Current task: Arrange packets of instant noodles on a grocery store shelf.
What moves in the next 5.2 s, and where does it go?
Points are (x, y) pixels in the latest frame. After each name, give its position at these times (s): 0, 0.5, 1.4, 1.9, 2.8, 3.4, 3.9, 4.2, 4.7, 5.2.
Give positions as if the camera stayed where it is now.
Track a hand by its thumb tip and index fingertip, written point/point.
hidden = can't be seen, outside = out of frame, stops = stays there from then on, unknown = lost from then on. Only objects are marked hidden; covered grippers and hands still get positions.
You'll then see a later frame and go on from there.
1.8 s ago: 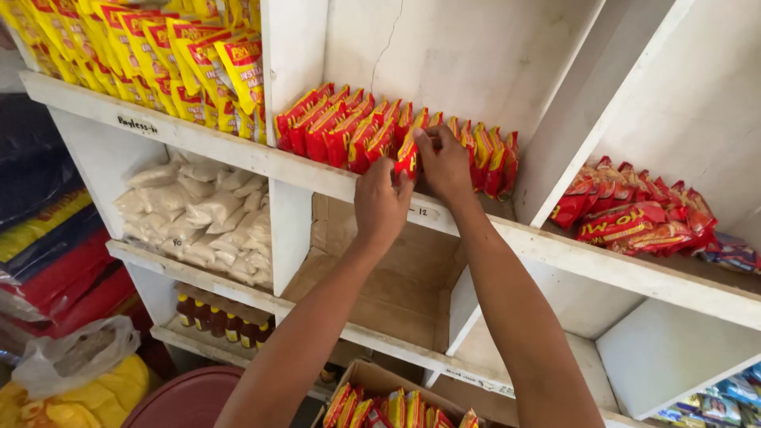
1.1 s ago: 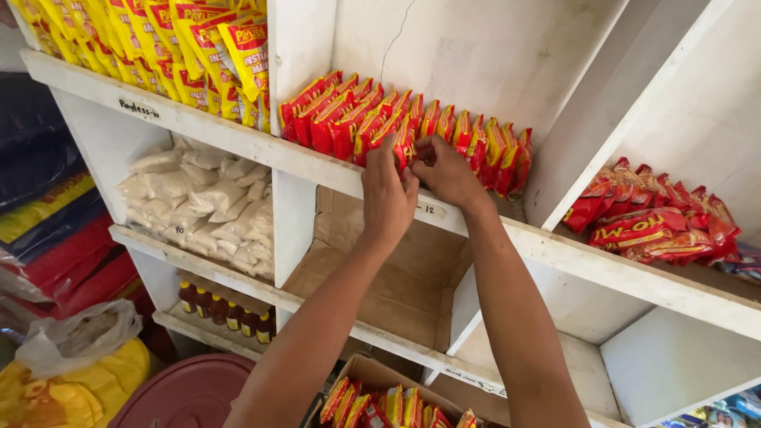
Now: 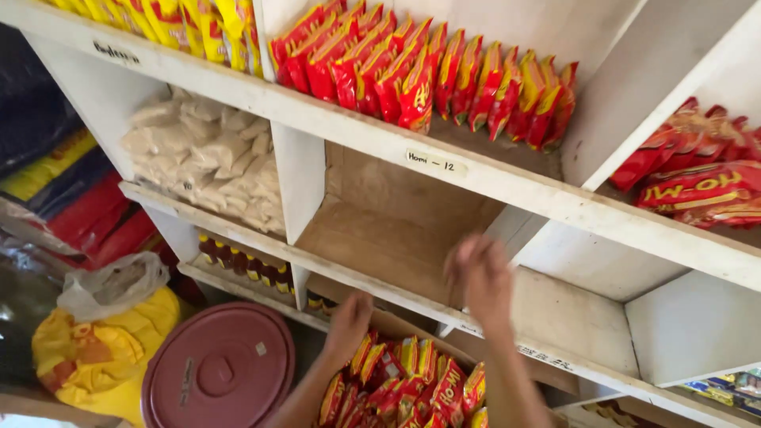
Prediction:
red and yellow Ho-Mi noodle packet: hidden (421, 411) (409, 424) (389, 395) (391, 391) (393, 385) (388, 389) (391, 387) (398, 389) (401, 382)
left hand: (368, 302)/(369, 302) (362, 388)/(362, 388) (381, 404)/(381, 406) (373, 371)/(368, 388) (371, 358)/(374, 371) (371, 353)/(372, 368) (367, 354)/(368, 366) (369, 354)/(367, 363) (375, 351)/(374, 357) (392, 371)/(391, 369)
right hand: (472, 245)/(462, 256) outside (422, 402)/(423, 397) (412, 384)/(412, 390) (420, 376)/(411, 388) (424, 372)/(412, 382) (415, 369)/(407, 375) (421, 369)/(410, 375) (432, 367)/(421, 371) (439, 356)/(429, 367)

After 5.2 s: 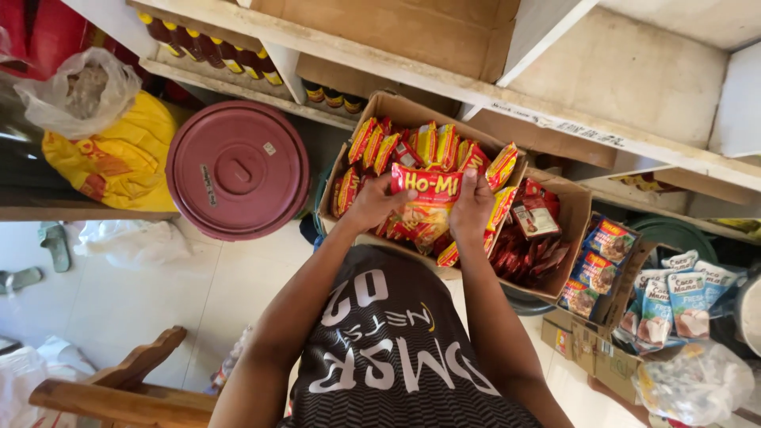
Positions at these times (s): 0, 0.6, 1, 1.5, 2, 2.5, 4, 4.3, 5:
red and yellow Ho-Mi noodle packet: (424, 200) (438, 137) (467, 53) outside hidden hidden hidden hidden outside
left hand: (413, 194)/(412, 189) (402, 152)/(404, 132) (416, 86)/(405, 54) outside unknown
right hand: (472, 172)/(458, 184) (488, 131)/(486, 136) (557, 27)/(539, 24) outside unknown

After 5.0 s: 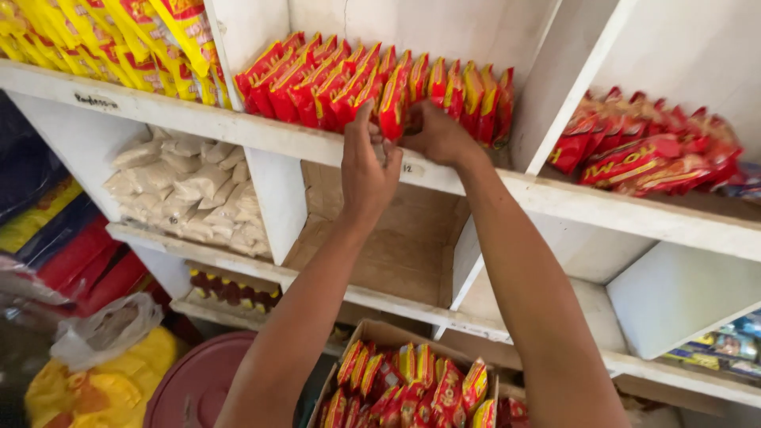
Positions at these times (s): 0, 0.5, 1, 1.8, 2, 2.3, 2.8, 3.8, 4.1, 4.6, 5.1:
red and yellow Ho-Mi noodle packet: (394, 102) hidden hidden hidden hidden hidden hidden hidden hidden hidden (379, 110)
red and yellow Ho-Mi noodle packet: hidden (397, 427) outside (393, 409) (392, 406) (397, 395) (397, 390) (396, 395) (402, 386) (398, 343) (404, 300)
left hand: (386, 143)/(371, 103) (338, 388)/(339, 380) outside (375, 382)/(375, 392) (373, 377)/(373, 390) (373, 363)/(376, 377) (376, 359)/(382, 370) (372, 360)/(374, 374) (387, 374)/(377, 365) (382, 346)/(382, 332) (383, 304)/(385, 286)
right hand: (398, 144)/(409, 116) (419, 399)/(418, 400) (419, 417)/(416, 416) (418, 397)/(409, 402) (419, 394)/(412, 399) (427, 390)/(419, 389) (430, 379)/(417, 391) (429, 379)/(416, 388) (439, 370)/(427, 377) (413, 352)/(418, 338) (423, 311)/(429, 297)

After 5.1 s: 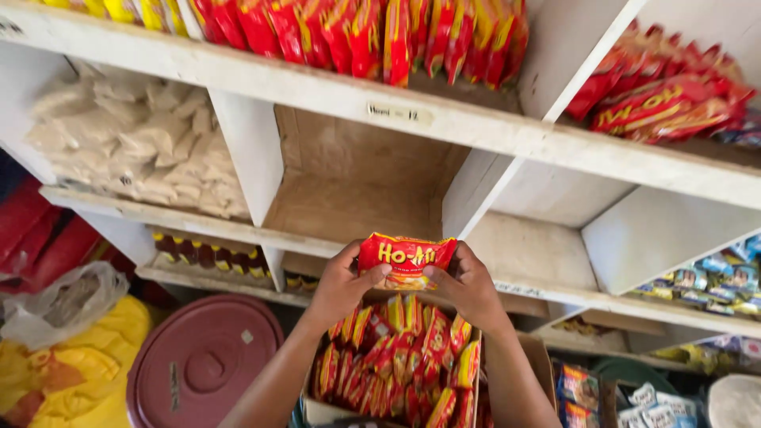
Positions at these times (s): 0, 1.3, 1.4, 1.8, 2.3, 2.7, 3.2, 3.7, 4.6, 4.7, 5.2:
red and yellow Ho-Mi noodle packet: (407, 260) (462, 29) (458, 29) (424, 41) (416, 34) (417, 28) (425, 33) stops
red and yellow Ho-Mi noodle packet: hidden hidden hidden hidden hidden hidden hidden hidden (435, 398) (434, 396) (403, 376)
left hand: (386, 266)/(386, 247) (445, 81)/(426, 59) (443, 83)/(426, 68) (431, 89)/(421, 82) (415, 81)/(411, 47) (417, 77)/(409, 37) (395, 249)/(391, 234) (349, 358)/(347, 357) (434, 391)/(424, 386) (440, 397)/(427, 385) (402, 350)/(402, 354)
right hand: (428, 270)/(433, 255) (484, 4)/outside (482, 1)/outside (451, 35)/(453, 22) (431, 68)/(429, 74) (428, 70)/(408, 8) (477, 111)/(475, 94) (396, 402)/(396, 399) (458, 357)/(455, 359) (459, 361)/(456, 362) (418, 361)/(419, 361)

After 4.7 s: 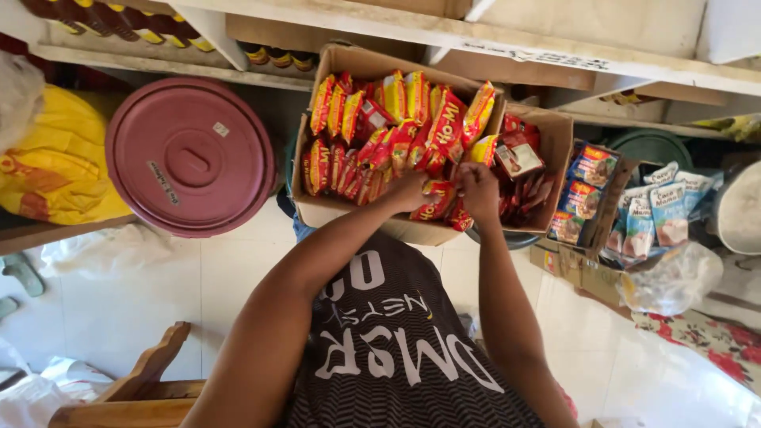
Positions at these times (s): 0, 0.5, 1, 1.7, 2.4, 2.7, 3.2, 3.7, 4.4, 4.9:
red and yellow Ho-Mi noodle packet: (434, 200) (399, 189) (390, 164) (390, 164) (393, 139) (402, 80) outside hidden hidden hidden
left hand: (440, 199)/(426, 185) (396, 163)/(397, 161) (365, 144)/(361, 148) (361, 136)/(356, 147) (375, 155)/(366, 137) (381, 108)/(364, 80) unknown
right hand: (466, 166)/(462, 166) (416, 171)/(417, 169) (420, 156)/(416, 168) (426, 154)/(416, 161) (408, 152)/(417, 134) (428, 96)/(443, 58) unknown

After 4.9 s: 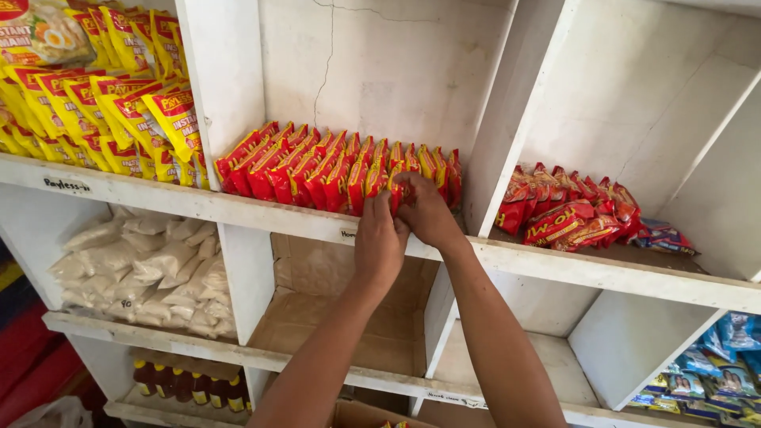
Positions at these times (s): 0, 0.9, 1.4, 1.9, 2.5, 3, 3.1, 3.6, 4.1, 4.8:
left hand: (398, 219)/(387, 191) (378, 275)/(378, 253) outside outside outside outside outside outside outside outside
right hand: (401, 210)/(399, 178) (408, 215)/(428, 178) outside outside outside outside outside outside outside outside

